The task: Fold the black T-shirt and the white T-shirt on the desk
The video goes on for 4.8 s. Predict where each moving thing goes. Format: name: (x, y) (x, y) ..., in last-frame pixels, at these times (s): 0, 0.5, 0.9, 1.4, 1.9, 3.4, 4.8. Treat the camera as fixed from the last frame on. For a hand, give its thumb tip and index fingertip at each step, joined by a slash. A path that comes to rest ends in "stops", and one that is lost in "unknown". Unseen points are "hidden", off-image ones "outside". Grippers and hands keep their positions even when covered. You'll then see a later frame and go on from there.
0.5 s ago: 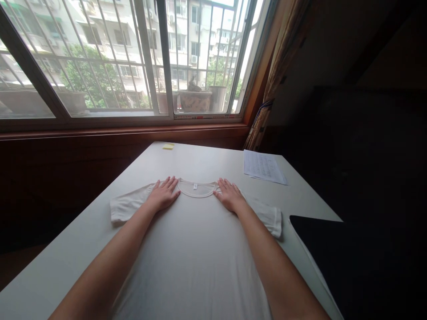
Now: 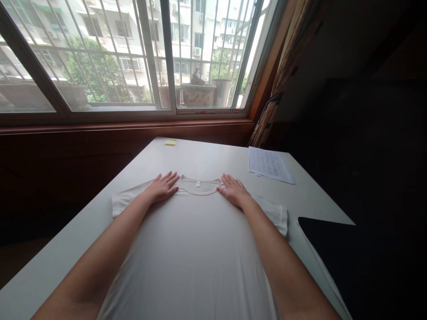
white T-shirt: (195, 247) (195, 248) (193, 250) (194, 263) (195, 287) (196, 233) (194, 261)
left hand: (178, 188)/(180, 176) (178, 188)/(180, 176) (178, 188)/(180, 177) (175, 236)/(180, 217) (157, 257)/(164, 232) (175, 194)/(176, 183) outside

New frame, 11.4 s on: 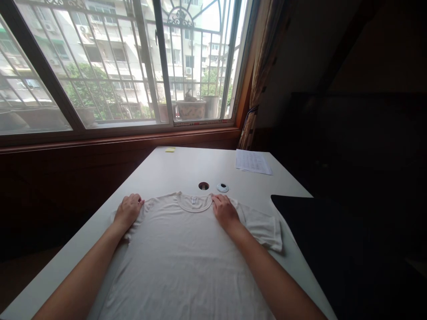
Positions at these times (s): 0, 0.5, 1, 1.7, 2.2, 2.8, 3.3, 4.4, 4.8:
white T-shirt: (190, 264) (192, 260) (191, 257) (187, 256) (183, 256) (185, 252) stops
left hand: (143, 201)/(140, 203) (174, 205)/(176, 193) (175, 207)/(175, 195) (170, 203)/(169, 192) (239, 236)/(242, 217) (238, 238)/(242, 222) (228, 217)/(232, 210) (221, 201)/(224, 193) (230, 209)/(229, 192)
right hand: (216, 202)/(211, 198) (211, 207)/(211, 195) (225, 203)/(225, 194) (259, 215)/(263, 212) (263, 215)/(264, 206) (262, 210)/(262, 201) (237, 211)/(235, 199) (251, 244)/(252, 244) (246, 240)/(247, 239)

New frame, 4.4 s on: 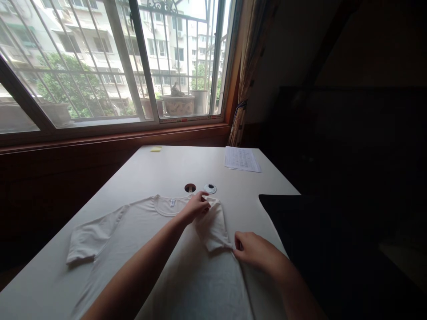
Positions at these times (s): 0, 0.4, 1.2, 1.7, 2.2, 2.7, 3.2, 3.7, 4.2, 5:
left hand: (207, 205)/(210, 196) (216, 213)/(215, 195) (206, 208)/(207, 195) (205, 215)/(213, 199) (203, 214)/(211, 199) (218, 215)/(224, 212) (215, 214)/(217, 200) (214, 205)/(218, 192) (216, 201)/(222, 193) (217, 212)/(224, 210)
right hand: (238, 253)/(238, 252) (232, 248)/(233, 247) (232, 249)/(229, 250) (222, 252)/(216, 251) (226, 247)/(223, 250) (231, 245)/(228, 243) (235, 254)/(232, 255) (236, 254)/(230, 250) (236, 254)/(227, 252) (219, 261)/(217, 262)

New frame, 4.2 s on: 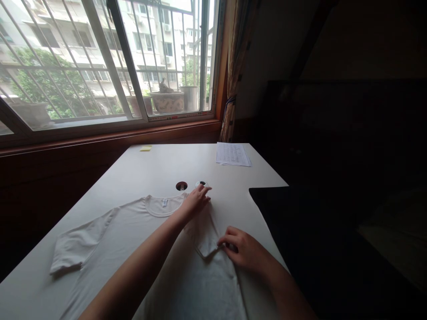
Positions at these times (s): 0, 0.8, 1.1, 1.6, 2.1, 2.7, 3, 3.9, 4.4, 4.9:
left hand: (207, 197)/(212, 189) (207, 208)/(215, 205) (210, 214)/(218, 206) (209, 212)/(215, 199) (191, 216)/(199, 211) (183, 224)/(183, 227) (181, 224)/(181, 227) (207, 204)/(208, 187) (210, 198)/(213, 191) (206, 221)/(215, 211)
right hand: (227, 247)/(218, 247) (210, 256)/(208, 257) (212, 252)/(210, 253) (218, 251)/(218, 251) (210, 259)/(210, 259) (213, 253)/(211, 256) (214, 257)/(212, 259) (224, 245)/(222, 246) (227, 248)/(225, 250) (213, 259)/(206, 258)

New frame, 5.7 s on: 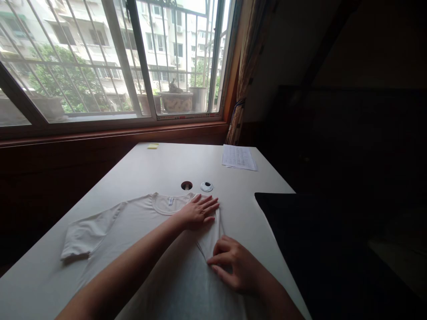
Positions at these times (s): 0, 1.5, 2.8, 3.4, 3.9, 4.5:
left hand: (214, 220)/(221, 205) (196, 233)/(189, 237) (197, 214)/(199, 211) (203, 213)/(207, 209) (215, 217)/(223, 204) (216, 222)/(225, 211)
right hand: (215, 269)/(206, 268) (215, 256)/(213, 256) (213, 257)/(210, 253) (214, 256)/(210, 254) (215, 259)/(209, 261) (216, 259)/(210, 262)

